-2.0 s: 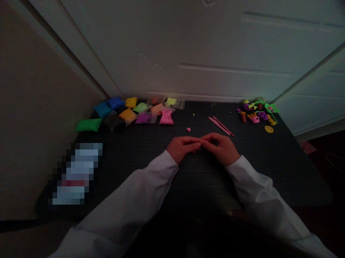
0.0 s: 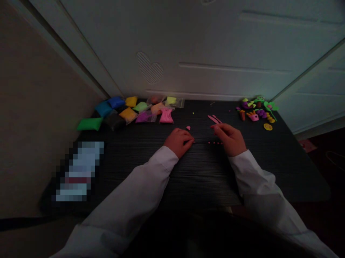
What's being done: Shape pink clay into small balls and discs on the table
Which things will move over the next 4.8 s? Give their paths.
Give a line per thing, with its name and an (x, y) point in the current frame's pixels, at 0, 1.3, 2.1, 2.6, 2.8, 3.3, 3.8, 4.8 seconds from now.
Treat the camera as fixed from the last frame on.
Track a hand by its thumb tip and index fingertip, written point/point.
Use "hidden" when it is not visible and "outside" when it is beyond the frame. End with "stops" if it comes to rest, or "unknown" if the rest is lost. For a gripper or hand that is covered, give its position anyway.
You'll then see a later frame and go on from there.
small pink clay piece: (209, 143) (201, 141) (201, 139) stops
left hand: (194, 141)/(196, 141) (200, 140)/(205, 143) (199, 140)/(203, 140) (199, 139)/(204, 141) (198, 139)/(204, 142) (199, 140)/(204, 142) (200, 141)/(205, 142) (200, 139)/(203, 139)
right hand: (215, 128)/(211, 128) (204, 144)/(203, 141) (203, 144)/(201, 137) (204, 143)/(200, 138) (205, 143)/(201, 139) (203, 143)/(200, 140) (204, 143)/(200, 140) (204, 142)/(201, 137)

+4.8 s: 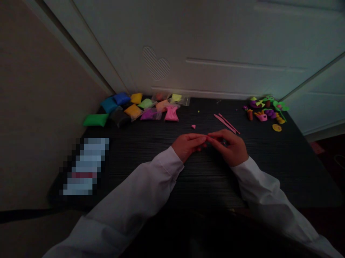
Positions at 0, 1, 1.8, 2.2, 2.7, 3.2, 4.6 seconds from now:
small pink clay piece: (207, 137) (205, 139) (206, 140) (206, 140) (206, 141) (206, 141) (205, 127)
left hand: (207, 139)/(210, 139) (194, 127)/(197, 128) (193, 127)/(196, 128) (193, 126)/(196, 128) (193, 127)/(196, 128) (193, 127)/(196, 128) (199, 130)/(201, 130)
right hand: (211, 141)/(208, 136) (209, 140)/(207, 139) (206, 141)/(211, 136) (205, 141)/(210, 136) (205, 141)/(211, 137) (205, 142)/(210, 136) (207, 127)/(207, 124)

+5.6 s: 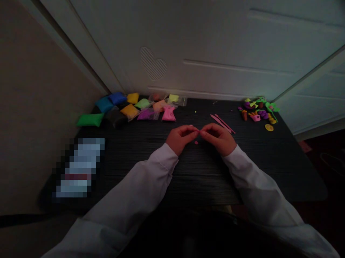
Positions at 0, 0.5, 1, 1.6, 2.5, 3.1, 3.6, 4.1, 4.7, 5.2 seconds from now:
small pink clay piece: (199, 132) (200, 134) (203, 140) (202, 138) (208, 143) (206, 136) (204, 135) stops
left hand: (199, 134)/(199, 132) (200, 135)/(200, 136) (194, 129)/(195, 132) (193, 129)/(195, 131) (197, 133)/(198, 134) (207, 145)/(207, 138) (203, 139)/(203, 137) (203, 139)/(203, 136) (203, 139)/(203, 137) (203, 135)/(202, 134)
right hand: (202, 134)/(202, 133) (204, 135)/(204, 135) (205, 138)/(206, 138) (208, 152)/(203, 140) (210, 145)/(208, 142) (209, 138)/(207, 136) (209, 137)/(206, 134) (207, 137)/(206, 137) stops

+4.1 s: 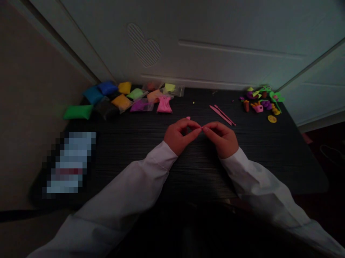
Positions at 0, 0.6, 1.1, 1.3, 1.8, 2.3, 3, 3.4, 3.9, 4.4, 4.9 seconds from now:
right hand: (204, 130)/(203, 129) (204, 131)/(203, 131) (203, 132)/(202, 130) (204, 131)/(203, 131) (204, 131)/(203, 130) (204, 130)/(203, 130) (204, 131)/(203, 130) (204, 130)/(203, 130) (205, 132)/(203, 129) (205, 138)/(200, 131) (207, 133)/(203, 128)

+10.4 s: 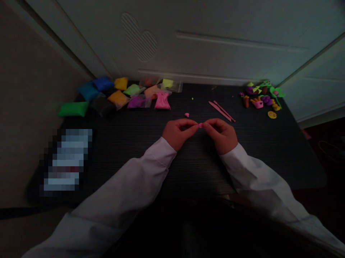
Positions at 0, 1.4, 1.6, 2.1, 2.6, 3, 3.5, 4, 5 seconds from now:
small pink clay piece: (201, 125) (199, 124) (199, 125) (198, 128) (194, 139) (193, 140) (193, 138) (195, 135) (196, 135)
left hand: (200, 127)/(199, 126) (200, 125)/(199, 124) (200, 125)/(199, 125) (195, 121)/(195, 118) (187, 116)/(190, 116) (185, 115)/(189, 116) (187, 114)/(190, 117) (187, 114)/(191, 118) (197, 138)/(198, 128)
right hand: (204, 125)/(203, 126) (204, 126)/(201, 124) (202, 128)/(201, 125) (200, 131)/(200, 131) (197, 140)/(196, 139) (201, 146)/(194, 134) (200, 151)/(193, 139) (234, 126)/(226, 118) (218, 141)/(214, 137)

